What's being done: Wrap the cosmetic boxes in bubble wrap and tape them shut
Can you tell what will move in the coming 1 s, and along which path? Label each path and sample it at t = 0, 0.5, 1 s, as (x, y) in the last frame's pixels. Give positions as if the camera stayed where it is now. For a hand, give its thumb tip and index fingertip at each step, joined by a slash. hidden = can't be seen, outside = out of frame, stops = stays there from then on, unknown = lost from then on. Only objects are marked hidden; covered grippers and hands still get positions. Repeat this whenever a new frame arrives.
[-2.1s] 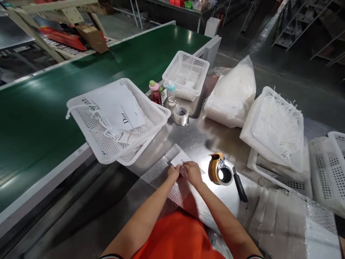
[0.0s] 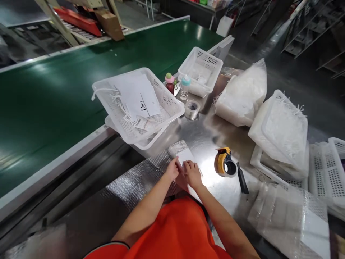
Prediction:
white cosmetic box: (187, 163) (187, 164) (196, 162)
bubble wrap sheet: (151, 178) (152, 178) (170, 174)
right hand: (186, 171)/(183, 162) (186, 164)/(188, 158) (192, 161)/(198, 150)

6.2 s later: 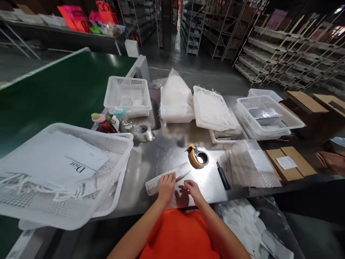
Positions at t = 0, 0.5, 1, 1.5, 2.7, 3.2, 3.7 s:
white cosmetic box: (168, 178) (170, 177) (170, 177) (167, 187) (175, 177) (169, 180) (175, 177)
bubble wrap sheet: (162, 181) (165, 179) (166, 179) (165, 189) (175, 175) (166, 181) (175, 174)
yellow tape dispenser: (198, 157) (198, 156) (203, 159) (172, 183) (177, 197) (197, 196) (205, 163)
left hand: (172, 181)/(176, 173) (166, 181)/(170, 175) (165, 182)/(169, 177) (162, 181)/(165, 181) (169, 184)/(168, 171) (177, 181)/(172, 169) (179, 178)/(172, 173)
right hand: (182, 182)/(182, 183) (198, 165)/(199, 161) (203, 166)/(205, 169) (176, 183)/(179, 191) (181, 197)/(179, 206) (199, 192)/(200, 200) (199, 171)/(199, 166)

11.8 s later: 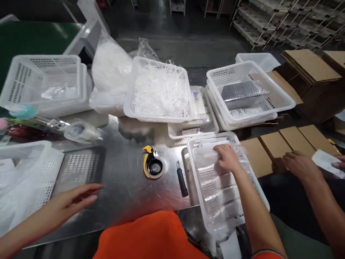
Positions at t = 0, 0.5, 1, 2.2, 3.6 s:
white Dior paper bags: (213, 151) (224, 146) (209, 148) hidden (215, 155)
pair of bubble-wrapped boxes: (218, 171) (218, 171) (218, 171) (227, 146) (126, 179)
left hand: (97, 192)/(103, 188) (196, 172)/(197, 158) (212, 170)/(214, 162) (217, 165)/(215, 152) (117, 196)/(112, 183)
right hand: (221, 158)/(213, 149) (234, 153)/(233, 145) (225, 158)/(220, 147) (253, 195)/(250, 187) (224, 200)/(217, 189)

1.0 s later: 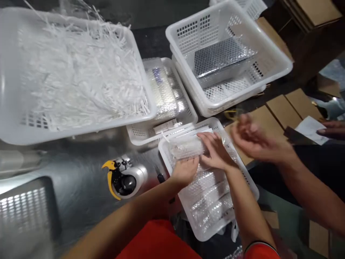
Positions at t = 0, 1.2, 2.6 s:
white Dior paper bags: (189, 145) hidden (197, 150)
pair of bubble-wrapped boxes: (202, 171) (208, 143) (63, 237)
left hand: (195, 170)/(197, 160) (197, 171)/(194, 153) outside/(37, 253)
right hand: (209, 154)/(202, 141) (243, 197)/(239, 186) (213, 199)/(204, 190)

